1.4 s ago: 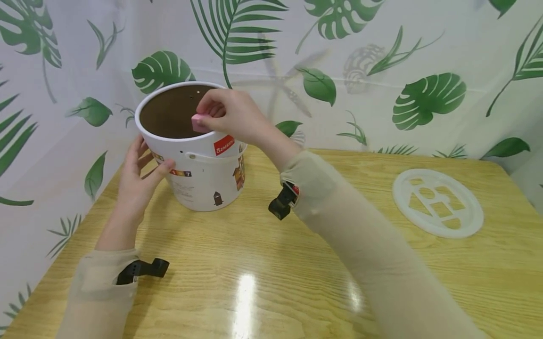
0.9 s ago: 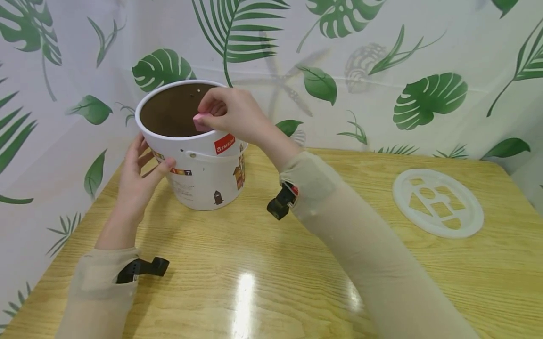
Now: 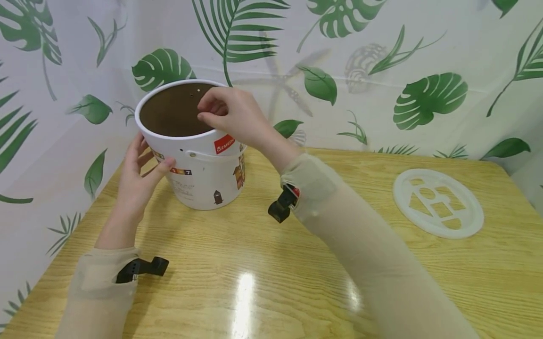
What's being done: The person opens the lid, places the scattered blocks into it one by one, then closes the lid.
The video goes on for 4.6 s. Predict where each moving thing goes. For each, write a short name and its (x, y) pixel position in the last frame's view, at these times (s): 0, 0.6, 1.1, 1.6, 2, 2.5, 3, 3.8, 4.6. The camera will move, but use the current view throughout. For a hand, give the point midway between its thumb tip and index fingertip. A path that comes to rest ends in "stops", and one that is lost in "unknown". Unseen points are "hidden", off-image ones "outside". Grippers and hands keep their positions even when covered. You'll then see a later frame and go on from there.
yellow arch block: hidden hidden (380, 247) (380, 247) (380, 247) (380, 247) (379, 248) (358, 233) (310, 199)
right hand: (215, 120) (255, 146) (329, 184) (364, 211) (371, 221) (370, 231) (366, 234) (348, 217) (313, 186)

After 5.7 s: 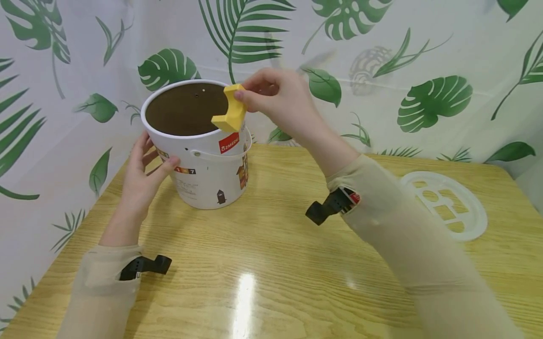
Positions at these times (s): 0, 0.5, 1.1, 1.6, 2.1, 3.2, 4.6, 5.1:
yellow arch block: (232, 110) (211, 116) hidden hidden hidden hidden hidden hidden
right hand: (249, 102) (227, 111) (229, 117) (228, 114) (249, 129) (350, 196) (377, 237) (371, 231)

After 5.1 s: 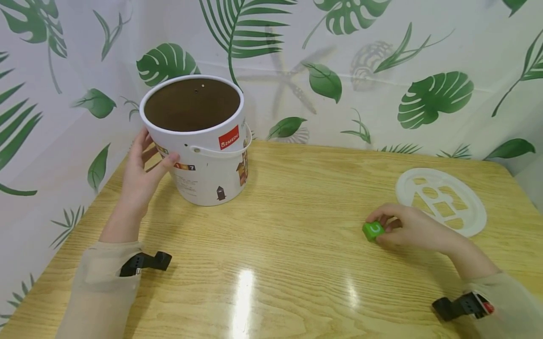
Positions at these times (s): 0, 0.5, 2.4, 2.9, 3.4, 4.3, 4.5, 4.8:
green cube block: (373, 231) (358, 211) (277, 137) (245, 111) (216, 107) (209, 115) stops
right hand: (371, 225) (357, 209) (285, 140) (254, 119) (228, 113) (221, 117) stops

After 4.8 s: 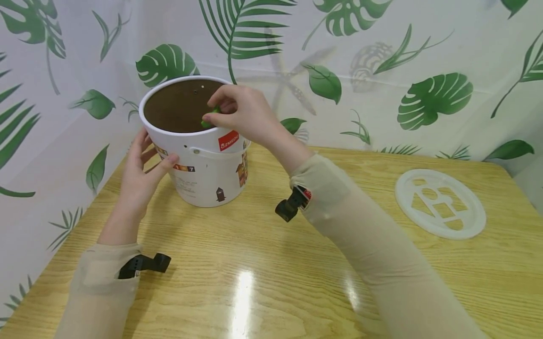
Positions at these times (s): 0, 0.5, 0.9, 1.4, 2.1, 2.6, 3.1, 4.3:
right hand: (222, 118) (223, 119) (223, 117) (230, 109) (320, 125) (390, 148) (439, 167) (464, 195)

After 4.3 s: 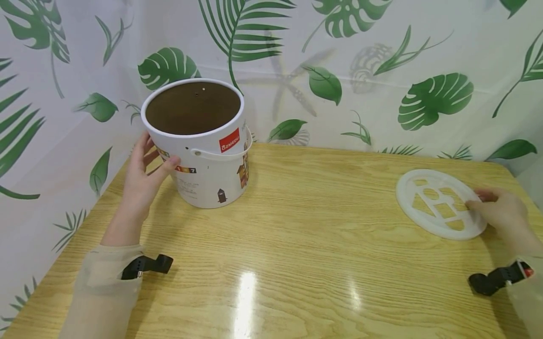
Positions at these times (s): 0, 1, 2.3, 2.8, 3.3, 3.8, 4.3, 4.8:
white shape-sorter lid: (442, 203) (420, 196) (334, 154) (295, 126) (239, 106) (200, 103) (191, 109) (191, 107)
right hand: (465, 195) (447, 190) (368, 140) (335, 112) (290, 96) (259, 95) (249, 98) (248, 96)

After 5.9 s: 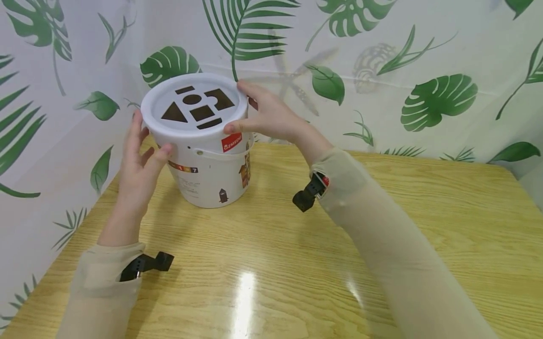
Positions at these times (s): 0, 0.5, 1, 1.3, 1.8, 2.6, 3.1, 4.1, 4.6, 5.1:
white shape-sorter lid: (194, 105) (195, 105) (195, 106) (195, 105) (195, 105) (195, 105) (195, 105) (236, 106) (306, 129) hidden
white toy bucket: (203, 153) (203, 153) (203, 153) (203, 153) (203, 153) (203, 153) (203, 153) (240, 159) (299, 184) hidden
left hand: (173, 130) (171, 117) (175, 121) (176, 123) (174, 126) (185, 146) (192, 148) (219, 148) (270, 166) unknown
right hand: (243, 111) (241, 111) (244, 111) (243, 112) (249, 114) (253, 140) (248, 141) (278, 152) (332, 182) unknown

